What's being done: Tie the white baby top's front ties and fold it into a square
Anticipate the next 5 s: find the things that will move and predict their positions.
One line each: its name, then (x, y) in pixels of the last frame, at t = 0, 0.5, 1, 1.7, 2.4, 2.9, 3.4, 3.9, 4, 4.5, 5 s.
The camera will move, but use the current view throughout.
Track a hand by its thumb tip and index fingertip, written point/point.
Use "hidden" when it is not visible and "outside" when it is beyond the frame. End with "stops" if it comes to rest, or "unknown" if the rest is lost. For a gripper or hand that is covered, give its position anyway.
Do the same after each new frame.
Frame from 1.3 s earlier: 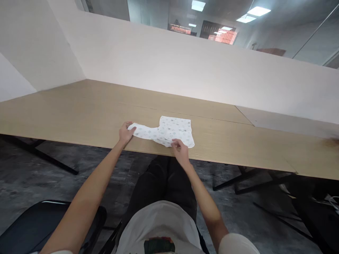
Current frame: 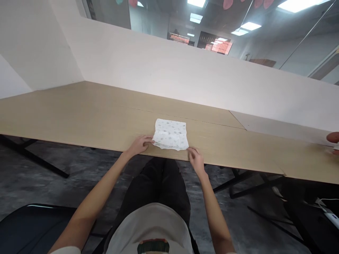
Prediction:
left hand: (147, 144)/(154, 143) (153, 141)/(155, 141) (158, 126)/(159, 128) (157, 132)/(158, 132) (158, 132)/(158, 132) (158, 132)/(158, 132) (156, 130)/(158, 132) (159, 132)/(159, 133) stops
right hand: (190, 153)/(186, 150) (191, 149)/(187, 148) (190, 135)/(188, 135) (188, 135)/(186, 136) stops

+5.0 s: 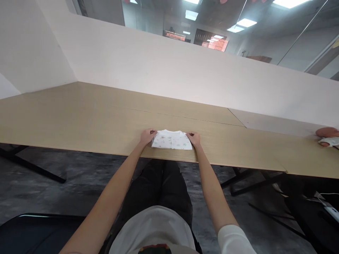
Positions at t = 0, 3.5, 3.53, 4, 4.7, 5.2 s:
left hand: (157, 132)/(158, 133) (149, 132)/(147, 127) (149, 132)/(147, 126) (168, 129)/(169, 131) (168, 129)/(169, 130) (170, 129)/(172, 130)

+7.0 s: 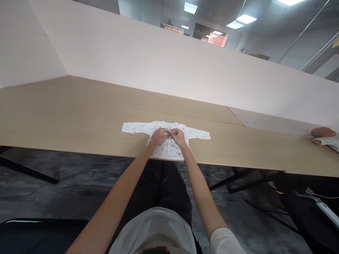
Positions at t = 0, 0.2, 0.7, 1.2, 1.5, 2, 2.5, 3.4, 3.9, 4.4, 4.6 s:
left hand: (170, 135)/(171, 134) (168, 132)/(170, 131) (170, 139)/(166, 144) (169, 142)/(169, 144) (169, 142)/(169, 143) (169, 144)/(168, 145) (168, 144)/(171, 143) (169, 144)/(171, 142) (170, 132)/(169, 135) (169, 129)/(170, 129) (169, 128)/(170, 128)
right hand: (169, 133)/(171, 131) (173, 132)/(174, 129) (174, 132)/(174, 130) (172, 135)/(171, 134) (172, 144)/(170, 141) (173, 144)/(174, 143) (170, 142)/(171, 142) (170, 134)/(173, 134) (174, 129)/(172, 129) stops

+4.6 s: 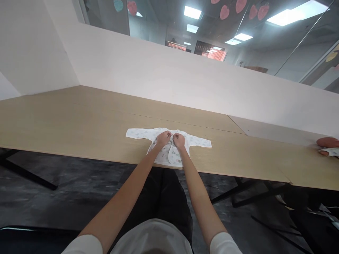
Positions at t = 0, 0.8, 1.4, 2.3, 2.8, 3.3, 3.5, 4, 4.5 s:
left hand: (170, 135)/(171, 135) (173, 135)/(172, 136) (170, 135)/(171, 134) (171, 142)/(172, 141) (170, 140)/(172, 140) (170, 139)/(171, 140) (169, 140)/(172, 139) (170, 140)/(171, 139) (167, 143)/(169, 144)
right hand: (175, 136)/(173, 136) (174, 137)/(172, 136) (175, 136)/(173, 137) (172, 141)/(172, 137) (173, 140)/(174, 137) (173, 142)/(172, 138) (172, 142)/(171, 138) (173, 141)/(173, 138) (172, 143)/(171, 147)

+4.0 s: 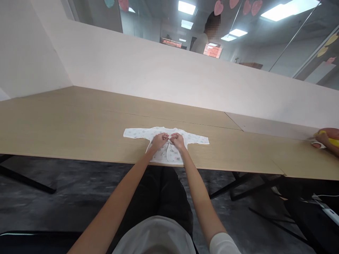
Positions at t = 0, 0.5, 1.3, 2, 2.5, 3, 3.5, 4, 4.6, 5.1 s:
white patterned baby top: (167, 146) (167, 146) (168, 145) (168, 145) (167, 145) (168, 146) (169, 133) (168, 139) (170, 142) (170, 142)
left hand: (168, 139)/(169, 137) (165, 141)/(167, 142) (168, 146)/(170, 147) (168, 146)/(170, 144) (166, 148)/(168, 147) (157, 133)/(158, 131) (147, 124)/(144, 122) (136, 135)/(135, 137) (126, 143)/(132, 141) (127, 140)/(126, 138)
right hand: (171, 140)/(171, 136) (171, 142)/(170, 145) (173, 146)/(170, 142) (171, 148)/(170, 144) (170, 147)/(168, 148) (182, 135)/(181, 134) (187, 121)/(191, 120) unknown

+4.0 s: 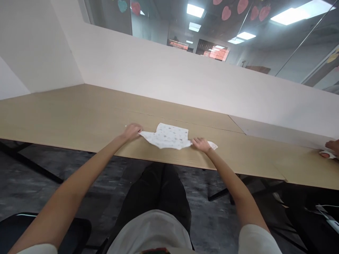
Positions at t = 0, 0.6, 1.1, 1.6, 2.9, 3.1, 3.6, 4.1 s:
left hand: (141, 132)/(140, 134) (131, 139)/(137, 138) (133, 136)/(131, 135) (132, 136)/(130, 132) (175, 151)/(177, 151) (156, 150)/(158, 153) (156, 148)/(158, 149) (156, 131)/(156, 131)

